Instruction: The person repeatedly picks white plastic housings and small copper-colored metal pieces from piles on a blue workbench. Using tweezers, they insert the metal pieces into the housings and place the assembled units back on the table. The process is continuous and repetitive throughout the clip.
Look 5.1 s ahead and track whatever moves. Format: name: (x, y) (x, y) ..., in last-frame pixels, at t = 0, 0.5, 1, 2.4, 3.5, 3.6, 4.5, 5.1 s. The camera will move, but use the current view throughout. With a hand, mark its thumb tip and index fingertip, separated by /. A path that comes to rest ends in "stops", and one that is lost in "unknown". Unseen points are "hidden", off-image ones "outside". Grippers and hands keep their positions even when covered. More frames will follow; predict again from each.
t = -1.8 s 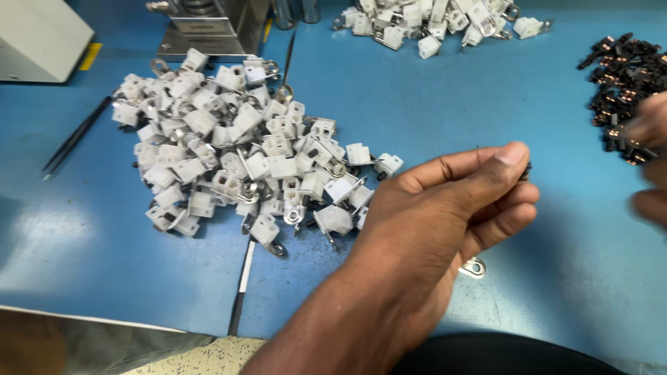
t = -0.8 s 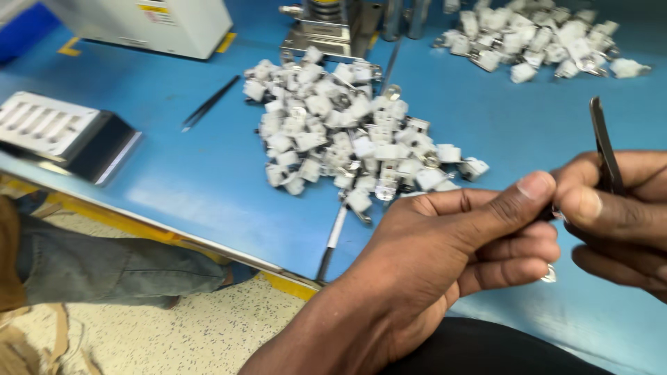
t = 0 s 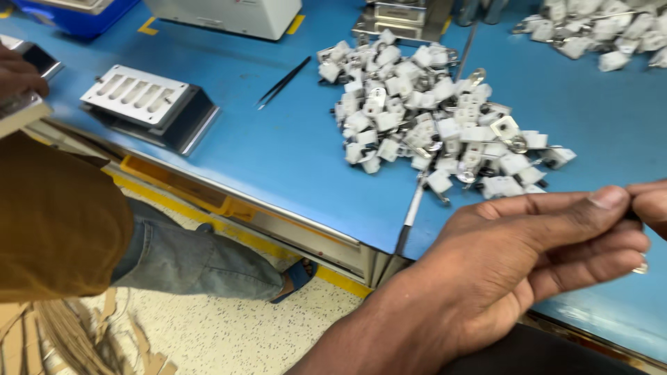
white housing with metal tab: (640, 268) (633, 254) (628, 242) outside (493, 115) (477, 105) (515, 94) (515, 94)
white housing with metal tab: hidden hidden hidden hidden outside outside (576, 222) (551, 218)
small black plunger insert: (632, 211) outside (652, 219) outside hidden hidden hidden hidden
left hand: (593, 201)/(616, 214) outside/(635, 252) (657, 259)/(622, 243) outside (517, 123)/(504, 84) (491, 121)/(475, 87) (603, 235)/(581, 231) (591, 228)/(555, 202)
right hand: (615, 198)/(599, 200) outside outside/(666, 219) outside outside outside outside outside

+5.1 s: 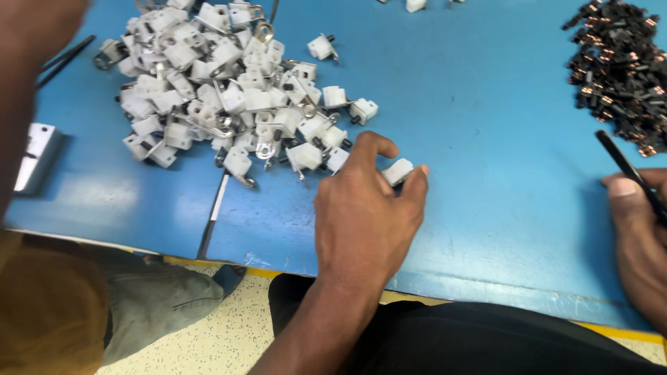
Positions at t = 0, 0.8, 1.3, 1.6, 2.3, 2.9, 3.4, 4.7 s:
dark metal tweezers: (632, 175) hidden hidden outside (652, 144) (627, 113) hidden hidden
white housing with metal tab: (397, 172) (395, 179) (377, 189) (377, 189) (377, 189) (377, 189) (377, 189) (385, 204)
bunch of black and copper inserts: hidden hidden hidden (602, 93) (600, 105) (621, 106) (527, 137) (515, 115)
left hand: (420, 175)/(392, 156) (424, 171)/(396, 160) (546, 148)/(523, 124) (631, 125)/(601, 51) (635, 135)/(620, 56) (640, 130)/(623, 65) (541, 125)/(519, 97) (397, 208)/(386, 170)

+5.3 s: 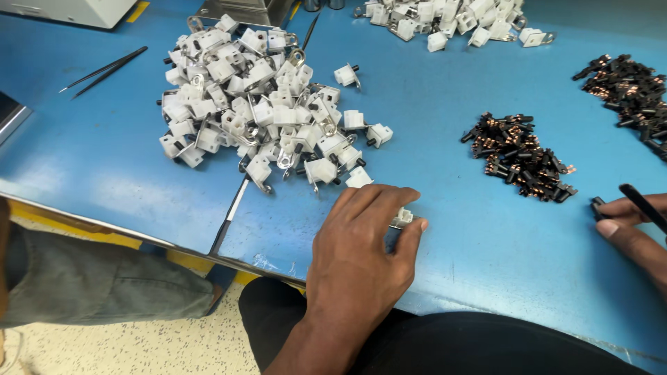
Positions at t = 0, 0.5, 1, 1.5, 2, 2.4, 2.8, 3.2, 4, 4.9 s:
dark metal tweezers: (644, 206) (639, 203) (617, 229) (642, 242) (624, 250) (653, 253) (639, 212) (622, 161) hidden (550, 235)
small black plunger insert: (599, 211) (575, 213) (555, 213) (564, 233) (543, 216) (516, 195) (494, 188) (504, 183) (502, 149) (501, 199)
small copper contact: hidden hidden hidden (568, 238) (566, 237) (565, 208) (564, 174) (515, 180) hidden hidden
left hand: (418, 226)/(409, 197) (417, 227)/(409, 198) (450, 230)/(446, 201) (549, 227)/(553, 218) (512, 219)/(505, 212) (503, 176)/(508, 191) (483, 171)/(491, 181) (484, 165)/(502, 180) (469, 140)/(485, 165) (378, 198)/(350, 171)
right hand: (601, 231)/(600, 224) (583, 232)/(584, 223) (568, 243)/(577, 233) (575, 249)/(578, 240) (571, 246)/(572, 235) (589, 245)/(594, 232) (574, 180)/(558, 187) (535, 168)/(515, 174) (499, 143)/(447, 181) (498, 230)/(495, 220)

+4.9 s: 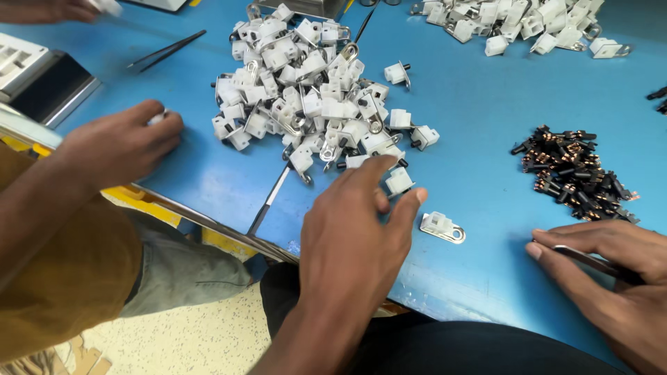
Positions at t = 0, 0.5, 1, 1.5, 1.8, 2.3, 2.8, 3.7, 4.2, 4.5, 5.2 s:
dark metal tweezers: (596, 265) (595, 264) (646, 204) (640, 204) (637, 175) (665, 227) outside (649, 212) (627, 182) (618, 185) (576, 182)
white housing with metal tab: (441, 226) (453, 225) (515, 207) (528, 220) (572, 232) (467, 220) (408, 207) stops
white housing with metal tab: (496, 46) (496, 46) (496, 46) (496, 46) (496, 46) (496, 46) (496, 46) (526, 143) (532, 220) (543, 228) (534, 217)
small black plunger insert: (545, 219) (541, 240) (527, 186) (525, 213) (565, 222) hidden hidden hidden hidden hidden hidden
small black plunger insert: (654, 243) (654, 243) (654, 243) (654, 243) (654, 243) (654, 243) (627, 251) (664, 221) (551, 222) hidden hidden
left hand: (414, 202)/(387, 171) (459, 239)/(435, 220) (528, 214)/(504, 212) (544, 232)/(521, 223) (584, 246)/(551, 238) (487, 230)/(472, 207) (498, 109)/(483, 82) (536, 159)/(535, 114) (545, 236)/(555, 203) (557, 245)/(569, 219) (557, 226)/(568, 201)
right hand: (537, 251)/(535, 241) (550, 250)/(553, 236) (537, 199)/(542, 183) outside/(634, 131) outside/(622, 110) (665, 169)/(657, 160) (627, 270)/(639, 265) (648, 242)/(627, 233) (568, 227)/(572, 222) (580, 225)/(580, 244) (570, 217)/(573, 230)

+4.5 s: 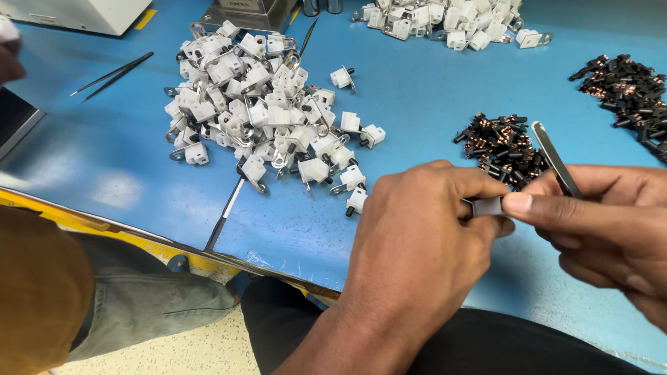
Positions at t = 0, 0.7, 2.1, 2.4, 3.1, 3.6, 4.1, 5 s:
dark metal tweezers: (555, 160) (518, 162) hidden (608, 207) (621, 233) (658, 132) (643, 118) (572, 142)
white housing with metal tab: (488, 207) (479, 193) (432, 214) (418, 214) (389, 215) stops
white housing with metal tab: (479, 41) (479, 41) (479, 41) (479, 41) (481, 57) (488, 159) (474, 171) (491, 186)
small black plunger insert: hidden hidden hidden (555, 209) (553, 219) (532, 163) (511, 173) hidden
left hand: (498, 222)/(507, 196) (496, 204)/(504, 180) (455, 226)/(441, 213) (426, 166)/(410, 139) (458, 72)/(452, 74) (468, 166)/(493, 152) (496, 189)/(483, 170) (518, 204)/(501, 193)
right hand: (528, 201)/(532, 219) (516, 195)/(523, 207) (604, 159)/(580, 158) (566, 226)/(588, 223) (560, 232)/(573, 231) (554, 174)/(566, 160) (535, 166)/(545, 156) (609, 66)/(547, 73)

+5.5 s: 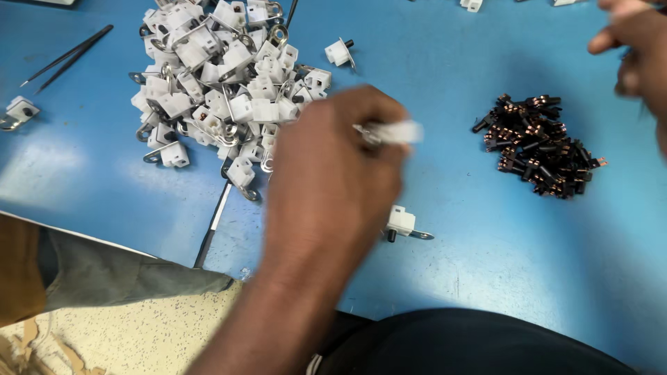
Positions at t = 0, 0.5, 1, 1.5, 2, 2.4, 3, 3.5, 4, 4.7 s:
dark metal tweezers: (626, 83) (626, 50) (622, 153) (638, 134) (628, 184) (627, 144) (651, 132) (612, 143) (591, 153) (563, 166)
white housing with metal tab: (394, 132) (364, 124) (334, 115) stops
white housing with metal tab: (570, 34) (568, 61) (467, 238) (521, 213) (522, 219) (526, 224) (533, 198) (522, 198) (524, 196) (508, 211)
small black plunger insert: hidden hidden (568, 165) (527, 178) (527, 204) (533, 207) (553, 179) (542, 181) (531, 184) hidden
left hand: (403, 154)/(402, 126) (471, 144)/(446, 121) (504, 252)/(496, 237) (547, 230)/(527, 232) (565, 235)/(535, 232) (583, 235)/(541, 263) (595, 211)/(524, 267) (572, 190)/(561, 193) (558, 207)/(540, 198) (557, 221)/(518, 253)
right hand: outside/(596, 44) (550, 91)/(563, 66) (574, 187)/(579, 163) (575, 181)/(570, 166) (601, 109)/(572, 120) outside/(618, 70) outside/(611, 55) outside/(567, 93) unknown

